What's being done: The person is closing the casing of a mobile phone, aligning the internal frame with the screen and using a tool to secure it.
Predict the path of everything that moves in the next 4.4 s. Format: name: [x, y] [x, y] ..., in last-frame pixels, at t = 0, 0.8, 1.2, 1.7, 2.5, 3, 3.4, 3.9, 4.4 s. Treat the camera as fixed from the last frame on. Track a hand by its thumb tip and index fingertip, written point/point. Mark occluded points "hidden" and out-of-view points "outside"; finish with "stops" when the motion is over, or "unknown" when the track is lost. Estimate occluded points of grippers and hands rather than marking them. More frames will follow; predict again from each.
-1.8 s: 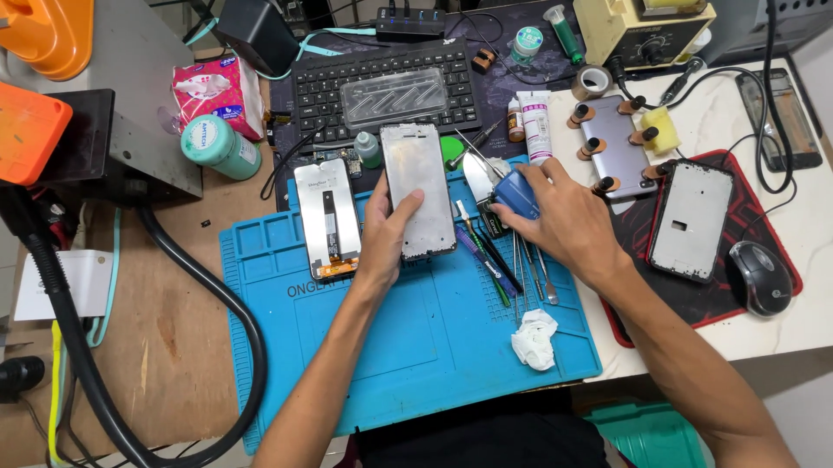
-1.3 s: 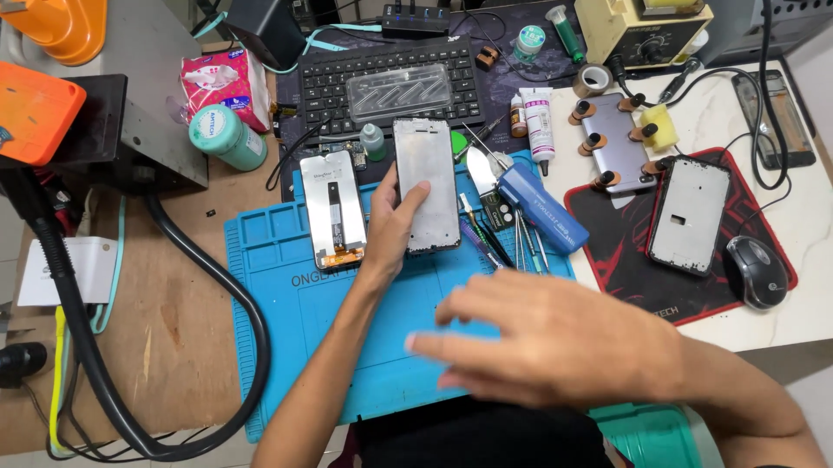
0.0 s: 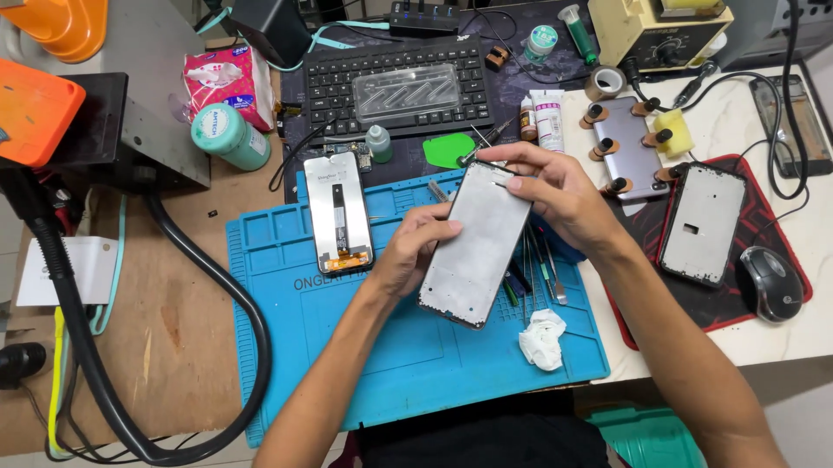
phone frame with silver inner plate: [475, 243] [452, 197] [457, 209] [462, 218] [461, 220] [397, 183] [389, 199] [395, 200] [407, 216]
left hand: [466, 224]/[485, 214] [464, 240]/[439, 139] [468, 251]/[453, 149] [471, 265]/[465, 151] [468, 258]/[476, 174] [400, 204]/[412, 133] [385, 159]/[428, 166] [394, 180]/[414, 164] [401, 190]/[393, 144]
right hand: [507, 180]/[482, 152] [548, 182]/[507, 155] [547, 177]/[526, 172] [553, 188]/[532, 180] [557, 199]/[534, 184] [500, 188]/[498, 181] [482, 225]/[500, 228] [501, 252]/[502, 243] [501, 260]/[495, 233]

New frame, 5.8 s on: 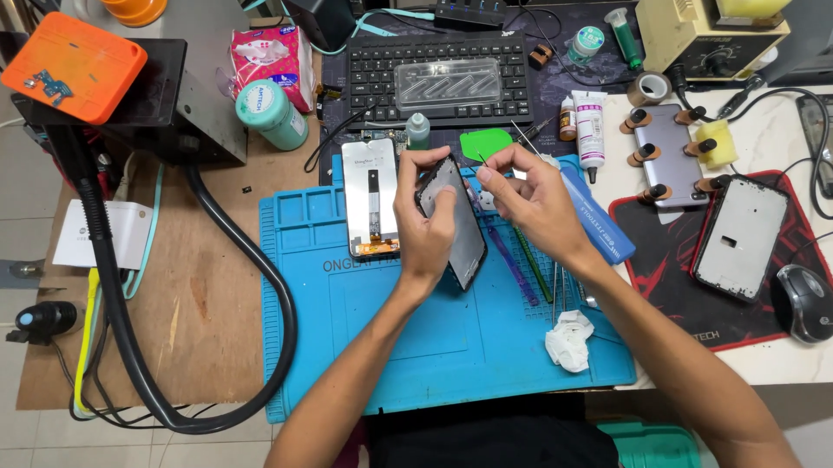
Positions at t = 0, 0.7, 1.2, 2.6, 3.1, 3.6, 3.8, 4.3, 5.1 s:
small thin metal blade: [472, 172] [471, 174] [469, 172] [470, 203] [475, 200] [456, 176] [456, 176] [456, 181] [473, 210]
left hand: [444, 191]/[452, 152] [442, 194]/[450, 155] [443, 195]/[450, 156] [429, 191]/[436, 156] [428, 185]/[435, 155] [435, 190]/[441, 156] [435, 191]/[442, 156] [430, 189]/[435, 156] [424, 183]/[431, 152]
right hand: [483, 175]/[482, 178] [481, 176]/[480, 179] [481, 174]/[480, 177] [481, 201]/[479, 208] [487, 202]/[485, 209] [466, 174]/[464, 178] [468, 174]/[465, 177] [467, 180]/[465, 187] [486, 212]/[483, 220]

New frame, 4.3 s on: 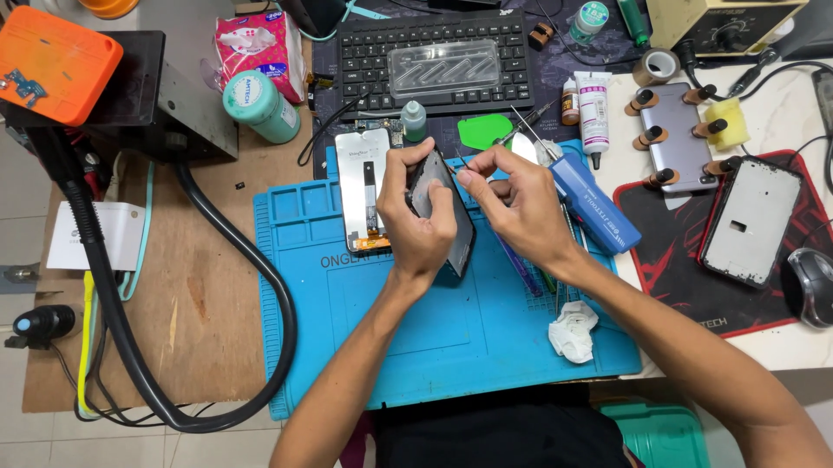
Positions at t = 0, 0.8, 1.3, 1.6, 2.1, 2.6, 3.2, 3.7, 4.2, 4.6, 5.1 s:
small thin metal blade: [454, 173] [473, 202] [458, 165] [457, 164] [463, 189] [472, 215] [457, 166] [455, 162] [462, 191] [465, 205] [470, 218]
left hand: [427, 182]/[431, 148] [421, 175]/[427, 144] [433, 182]/[439, 146] [431, 182]/[438, 147] [424, 180]/[429, 144] [421, 175]/[424, 143] [430, 182]/[436, 145] [431, 181]/[434, 146] [423, 179]/[429, 145] [415, 174]/[418, 142] [407, 170]/[409, 140]
right hand: [466, 172]/[464, 179] [486, 204]/[483, 211] [473, 167]/[466, 173] [471, 166]/[466, 171] [478, 193]/[474, 200] [487, 218]/[486, 223] [471, 171]/[468, 177] [468, 165]/[465, 172] [479, 194]/[475, 201] [479, 208]/[476, 214] [484, 223]/[482, 228]

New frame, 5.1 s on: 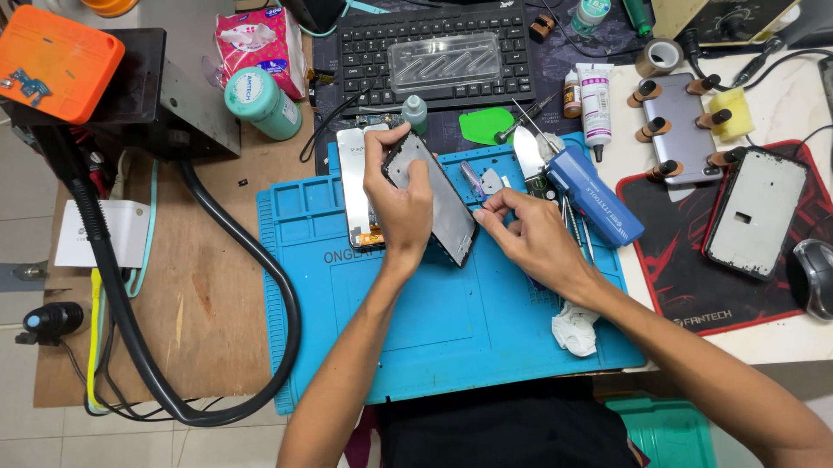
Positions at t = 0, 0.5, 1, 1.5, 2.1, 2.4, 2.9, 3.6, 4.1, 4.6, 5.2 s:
small thin metal blade: [471, 212] [479, 199] [456, 164] [458, 161] [457, 160] [457, 167] [469, 193] [472, 190] [461, 178] [461, 179] [463, 190]
left hand: [408, 164]/[409, 134] [418, 168]/[423, 140] [432, 177]/[436, 141] [433, 178]/[436, 140] [432, 178]/[435, 141] [423, 177]/[425, 140] [416, 167]/[417, 136] stops
right hand: [485, 216]/[483, 221] [491, 202]/[488, 208] [472, 165]/[469, 171] [471, 163]/[468, 167] [468, 159]/[465, 166] [464, 169]/[464, 184] [481, 193]/[476, 206] [484, 193]/[481, 201] [473, 178]/[467, 187] [470, 178]/[466, 186] [477, 189]/[474, 200]

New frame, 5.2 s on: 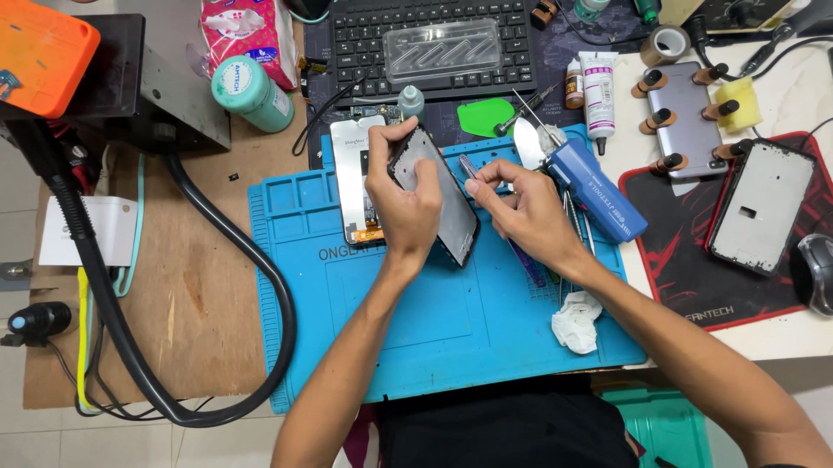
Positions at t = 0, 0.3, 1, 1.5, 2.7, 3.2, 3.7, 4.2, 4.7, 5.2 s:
small thin metal blade: [463, 185] [465, 189] [479, 207] [466, 196] [462, 193] [472, 187] [469, 176] [471, 176] [472, 180] [487, 208]
right hand: [478, 184]/[474, 195] [480, 190]/[476, 200] [490, 205]/[487, 212] [476, 195]/[480, 193] [473, 191]/[475, 189] [476, 184]/[474, 203] [475, 174]/[473, 192] [475, 174]/[476, 194] [479, 181]/[479, 198] [496, 211]/[494, 220]

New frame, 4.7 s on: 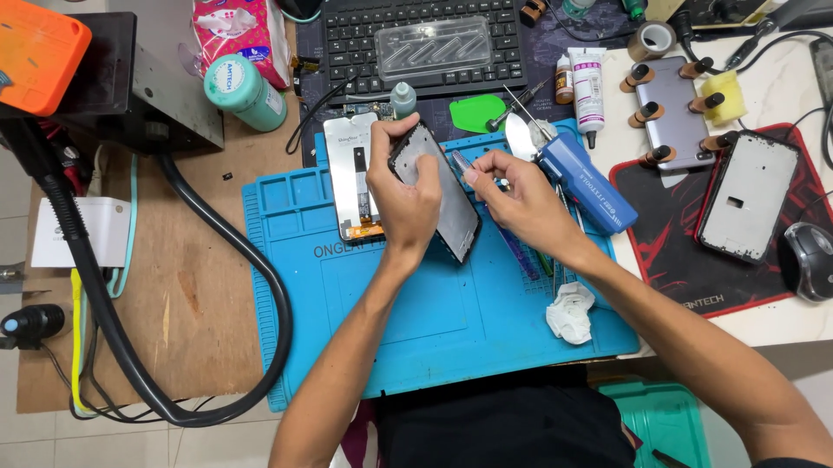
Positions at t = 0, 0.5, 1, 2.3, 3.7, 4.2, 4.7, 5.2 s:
phone frame with silver inner plate: [435, 191] [436, 193] [442, 193] [441, 193] [436, 165] [443, 155] stops
blue rotary tool with metal rod: [586, 183] [586, 183] [586, 183] [586, 183] [573, 161] [576, 197] [571, 202] [572, 209]
small thin metal blade: [463, 173] [479, 201] [482, 196] [480, 200] hidden hidden hidden hidden
left hand: [417, 156]/[419, 128] [415, 156]/[417, 127] [425, 156]/[430, 124] [426, 160]/[430, 127] [402, 134]/[461, 130] [427, 127]/[465, 142] [440, 131]/[470, 149] [433, 129]/[468, 160]
right hand: [470, 174]/[471, 191] [488, 204]/[486, 213] [493, 200]/[489, 208] [493, 205]/[491, 216] [543, 169]/[578, 124] [559, 223]/[569, 163] [557, 225]/[560, 170] [560, 232]/[562, 180]

